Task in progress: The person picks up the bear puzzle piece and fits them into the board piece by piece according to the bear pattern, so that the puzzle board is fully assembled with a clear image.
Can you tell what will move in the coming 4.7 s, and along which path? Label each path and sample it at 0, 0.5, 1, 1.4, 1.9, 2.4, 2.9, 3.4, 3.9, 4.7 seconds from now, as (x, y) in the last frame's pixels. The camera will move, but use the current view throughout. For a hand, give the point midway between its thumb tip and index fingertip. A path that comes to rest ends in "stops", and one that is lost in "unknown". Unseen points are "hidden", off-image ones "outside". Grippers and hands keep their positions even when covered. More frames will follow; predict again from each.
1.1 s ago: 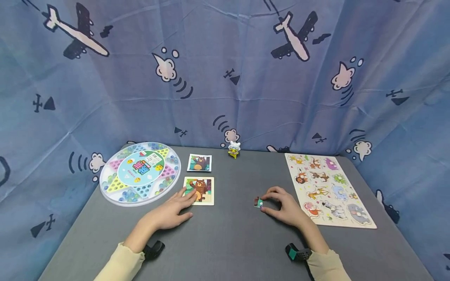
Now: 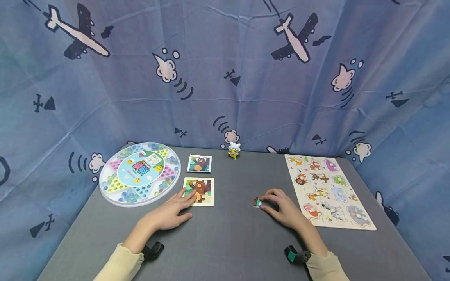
small green and brown bear puzzle piece: (257, 203) (257, 201) (255, 193) (237, 186) (213, 190) (208, 197) stops
right hand: (267, 204) (267, 202) (265, 193) (248, 187) (223, 190) (215, 197) stops

